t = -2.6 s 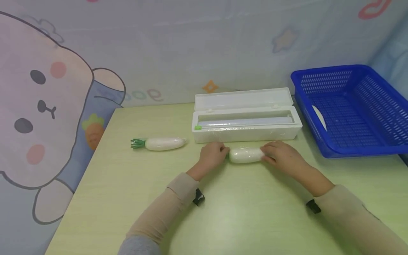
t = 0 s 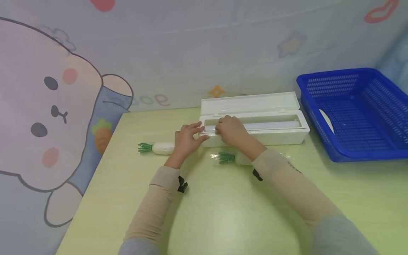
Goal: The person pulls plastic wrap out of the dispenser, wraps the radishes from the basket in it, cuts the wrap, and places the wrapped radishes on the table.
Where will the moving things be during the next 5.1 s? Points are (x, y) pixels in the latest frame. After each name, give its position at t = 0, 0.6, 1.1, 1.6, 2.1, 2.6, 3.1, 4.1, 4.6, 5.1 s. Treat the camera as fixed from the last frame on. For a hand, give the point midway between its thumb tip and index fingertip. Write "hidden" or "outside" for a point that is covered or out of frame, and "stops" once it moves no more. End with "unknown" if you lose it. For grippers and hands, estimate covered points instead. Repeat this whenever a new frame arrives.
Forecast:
left hand: (206, 131) (206, 131) (205, 131) (206, 130) (208, 137) (207, 146) (207, 154) (213, 150) (215, 152) (216, 158)
right hand: (216, 133) (272, 129) (298, 128) (290, 127) (287, 131) (291, 139) (291, 154) (283, 155) (274, 150) (275, 155)

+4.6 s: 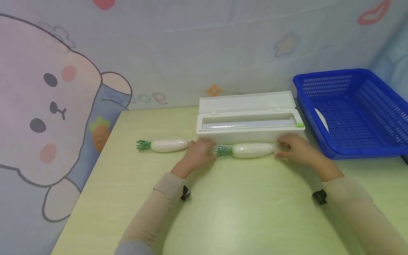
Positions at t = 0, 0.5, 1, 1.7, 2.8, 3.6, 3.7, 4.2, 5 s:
white radish with green leaves: (250, 150) (250, 151) (249, 151) (227, 182) (170, 150) (165, 156) (165, 156) (154, 159) (154, 159)
left hand: (213, 150) (214, 156) (211, 148) (209, 145) (141, 153) (137, 157) (137, 157) (131, 152) (195, 114)
right hand: (271, 148) (272, 153) (274, 157) (242, 207) (197, 148) (189, 152) (189, 153) (198, 148) (269, 100)

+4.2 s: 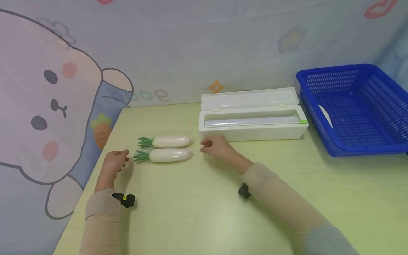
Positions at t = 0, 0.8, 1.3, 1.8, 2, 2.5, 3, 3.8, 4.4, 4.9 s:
sheet of clear plastic wrap: hidden hidden (252, 124) (251, 123) (251, 123) (246, 119) (244, 115) (241, 113) (243, 112) (242, 110)
left hand: (133, 150) (197, 111) (212, 123) (211, 125) (211, 124) (206, 118) (203, 111) (198, 103) (197, 101) (197, 96)
right hand: (201, 146) (273, 97) (284, 118) (284, 122) (283, 121) (280, 114) (276, 106) (275, 101) (277, 97) (279, 91)

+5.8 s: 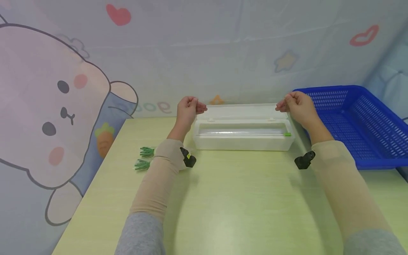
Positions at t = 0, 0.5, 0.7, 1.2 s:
sheet of clear plastic wrap: (242, 118) (242, 116) (242, 115) (243, 109)
left hand: (197, 101) (196, 97) (196, 95) (195, 88)
right hand: (277, 100) (278, 95) (279, 93) (281, 86)

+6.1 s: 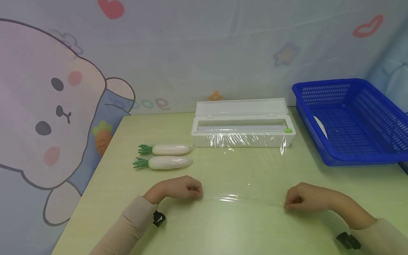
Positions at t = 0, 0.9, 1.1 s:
right hand: (280, 205) (320, 108) (327, 78)

